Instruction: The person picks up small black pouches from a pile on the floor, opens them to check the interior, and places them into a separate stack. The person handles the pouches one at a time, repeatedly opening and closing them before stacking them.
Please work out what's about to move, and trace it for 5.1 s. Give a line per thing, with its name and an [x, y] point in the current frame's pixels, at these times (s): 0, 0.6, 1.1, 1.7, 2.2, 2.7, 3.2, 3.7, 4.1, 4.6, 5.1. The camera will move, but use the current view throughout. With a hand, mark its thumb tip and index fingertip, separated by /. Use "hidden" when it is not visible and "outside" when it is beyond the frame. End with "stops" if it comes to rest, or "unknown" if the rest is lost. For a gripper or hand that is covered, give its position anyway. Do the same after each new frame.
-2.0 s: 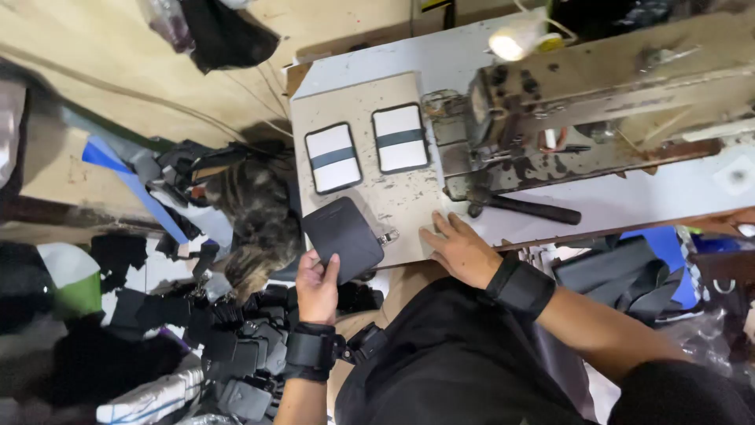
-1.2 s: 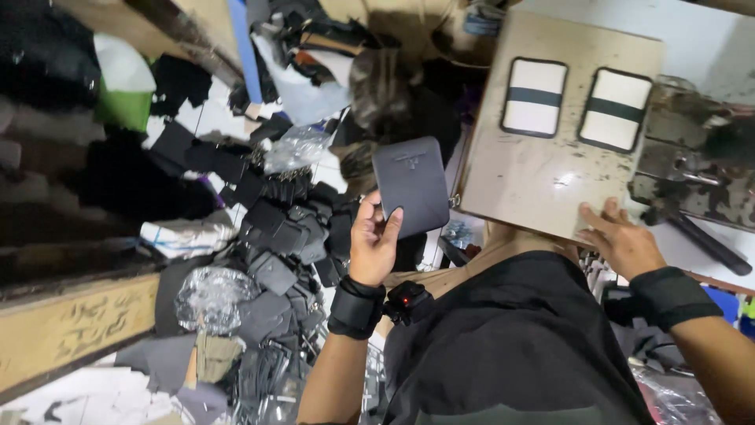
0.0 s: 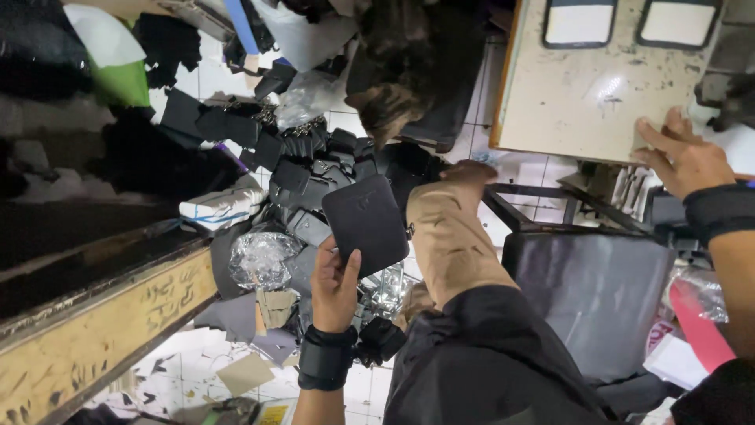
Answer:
black pouch with metal clasp: [366, 224] [379, 222] [368, 230] [363, 230] [365, 201] [386, 174] [400, 179] hidden hidden hidden hidden
black pouch with metal clasp: hidden hidden hidden hidden [455, 198] [460, 194] [472, 196] [411, 199] [394, 199] [383, 191] [388, 190]
left hand: [357, 258]/[344, 236] [368, 253]/[357, 229] [359, 263]/[345, 237] [354, 260]/[340, 238] [360, 221]/[344, 206] [383, 190]/[371, 176] [395, 193]/[383, 166] [392, 208]/[399, 192] [396, 203]/[393, 195] [381, 193]/[379, 188] [387, 194]/[385, 186]
right hand: [644, 159]/[645, 126] [644, 154]/[643, 123] [644, 155]/[640, 123] [543, 194]/[548, 187] [462, 206]/[469, 206] [458, 198]/[475, 200] [488, 197]/[488, 197] [430, 194]/[432, 193] [409, 194]/[415, 191] [417, 198]/[434, 198] [424, 194]/[431, 190]

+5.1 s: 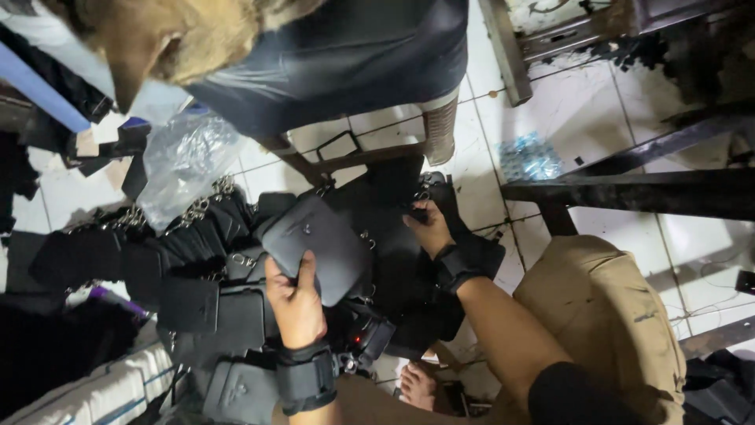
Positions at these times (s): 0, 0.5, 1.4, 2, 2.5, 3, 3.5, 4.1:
black pouch with metal clasp: [314, 249] [281, 268] [266, 345] hidden hidden hidden hidden hidden
black pouch with metal clasp: [395, 189] [382, 214] outside outside outside [210, 400] [228, 389] [217, 401]
black pouch with metal clasp: hidden hidden hidden hidden outside outside [341, 389] outside
left hand: [309, 259]/[299, 247] [277, 279]/[232, 269] [236, 339]/[199, 323] [221, 378]/[215, 340] [192, 411]/[185, 402] [217, 387]/[211, 397] [234, 388]/[215, 400] [219, 395]/[188, 411]
right hand: [408, 219]/[414, 209] [394, 237]/[392, 201] [298, 299]/[299, 255] [286, 333]/[281, 310] [338, 258]/[332, 248] [381, 295]/[387, 277] [394, 356]/[398, 333] [400, 345]/[396, 343]

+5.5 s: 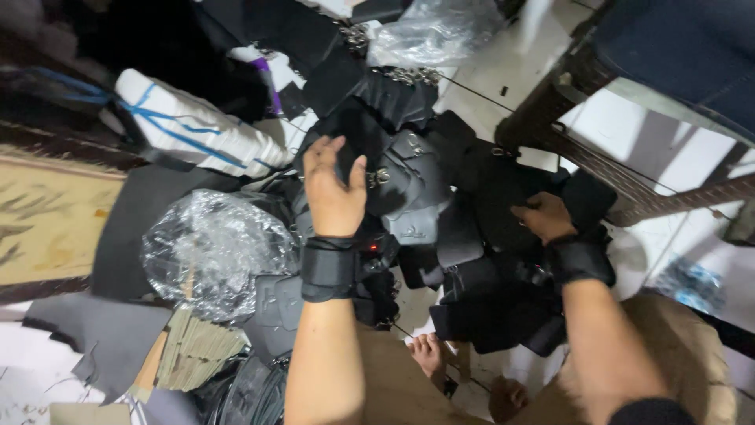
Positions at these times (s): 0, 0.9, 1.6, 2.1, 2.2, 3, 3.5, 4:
black pouch with metal clasp: [501, 222] [347, 255] hidden hidden hidden hidden hidden hidden
black pouch with embossed logo: [519, 195] [475, 128] [457, 175] [400, 179] [348, 178] [348, 182] [340, 198] [339, 191]
left hand: [364, 160]/[345, 139] [427, 179]/[424, 145] [439, 191]/[433, 170] [385, 183]/[378, 169] [338, 185]/[327, 169] [333, 183]/[320, 168] [332, 196]/[312, 188] [328, 199]/[303, 188]
right hand: [520, 208]/[530, 205] [499, 157]/[495, 136] [491, 193]/[477, 151] [462, 189]/[460, 149] [467, 184]/[464, 150] [477, 251]/[483, 244] [479, 264]/[485, 251] [400, 326]/[396, 292]

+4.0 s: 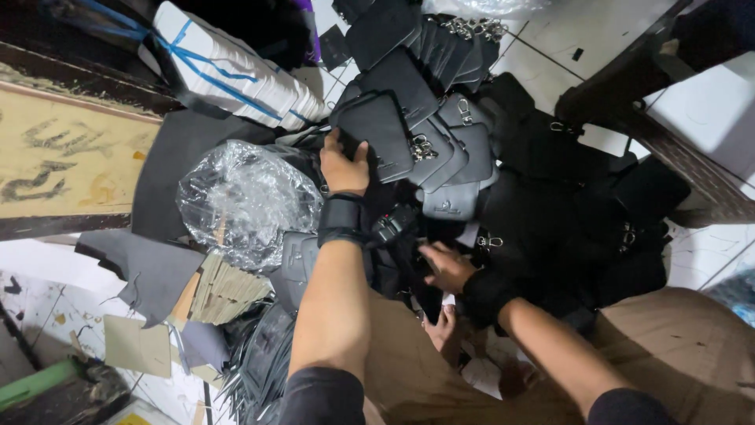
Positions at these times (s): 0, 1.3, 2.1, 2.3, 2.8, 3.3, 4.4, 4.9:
black pouch with metal clasp: [422, 277] [378, 124] [381, 116] [372, 132] [352, 127] [352, 127] hidden hidden
black pouch with metal clasp: hidden [446, 227] [446, 227] [446, 227] [440, 224] [427, 211] [291, 154] [341, 153]
left hand: [364, 144]/[338, 131] [365, 133]/[347, 119] [395, 153]/[377, 123] [387, 151]/[367, 121] [396, 150]/[374, 120] [394, 141]/[373, 111] [308, 111]/[318, 105] [375, 132]/[358, 117]
right hand: [424, 280]/[422, 247] [401, 127]/[403, 111] [440, 126]/[450, 96] [462, 218]/[473, 222] [455, 230]/[446, 212] [486, 224]/[473, 212] [404, 149]/[373, 128] [454, 154]/[444, 125]

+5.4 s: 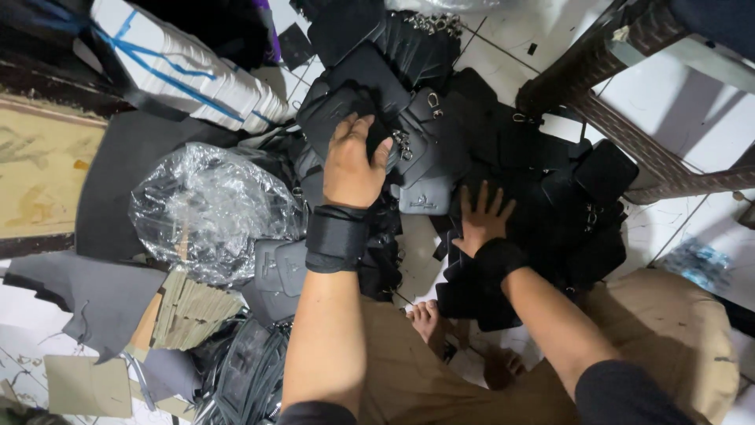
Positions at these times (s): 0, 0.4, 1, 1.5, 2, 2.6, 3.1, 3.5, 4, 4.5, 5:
bunch of black pouches: hidden [505, 198] [543, 179] [540, 160] [528, 144] [531, 138] [485, 161] [502, 138] [409, 121] [354, 121] [347, 128]
black pouch with metal clasp: hidden hidden hidden hidden [567, 204] [660, 129] [549, 151] [514, 144] [409, 121] [354, 121] [347, 128]
left hand: [389, 144]/[372, 119] [408, 139]/[393, 110] [489, 160]/[475, 138] [529, 160]/[520, 135] [521, 149]/[506, 119] [506, 147]/[490, 121] [484, 107]/[488, 108] [502, 116]/[503, 108] [375, 118]/[355, 94] [324, 128]/[309, 121] [319, 140]/[301, 124]
right hand: [455, 241]/[466, 189] [492, 209]/[502, 181] [562, 175]/[572, 166] [512, 228]/[530, 168] [559, 181]/[573, 144] [678, 128]/[698, 124] [566, 137]/[595, 96] [524, 129]/[531, 102] [479, 129]/[496, 91] [524, 169]/[527, 158] [543, 188]/[552, 181]

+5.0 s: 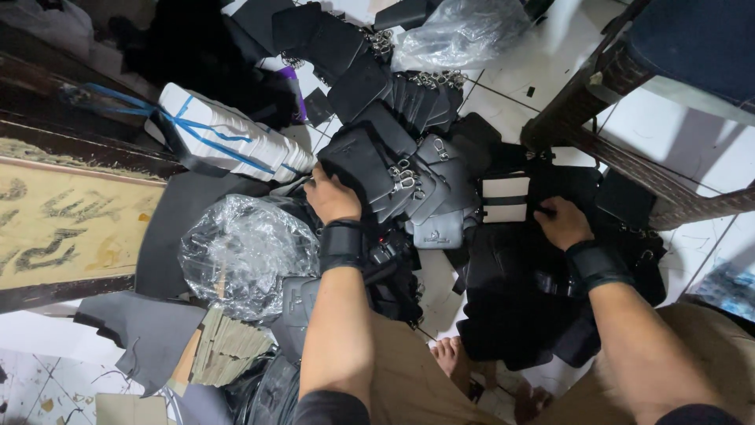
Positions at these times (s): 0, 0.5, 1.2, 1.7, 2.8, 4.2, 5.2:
black pouch with white lining: [505, 199] [497, 201] [493, 155] [365, 177] [357, 187] stops
bunch of black pouches with white lining: hidden hidden hidden hidden [513, 182] [544, 172] [488, 194]
left hand: [335, 177]/[320, 165] [357, 176]/[339, 156] [344, 176]/[331, 164] [343, 178]/[328, 179] [340, 199]/[318, 196] [498, 223]/[462, 198] [463, 163]/[480, 164]
right hand: [536, 212]/[544, 206] [504, 206]/[525, 179] [529, 174]/[525, 155] [408, 187]/[389, 179] [512, 185]/[512, 167] [553, 205]/[557, 205] [545, 219]/[535, 192]

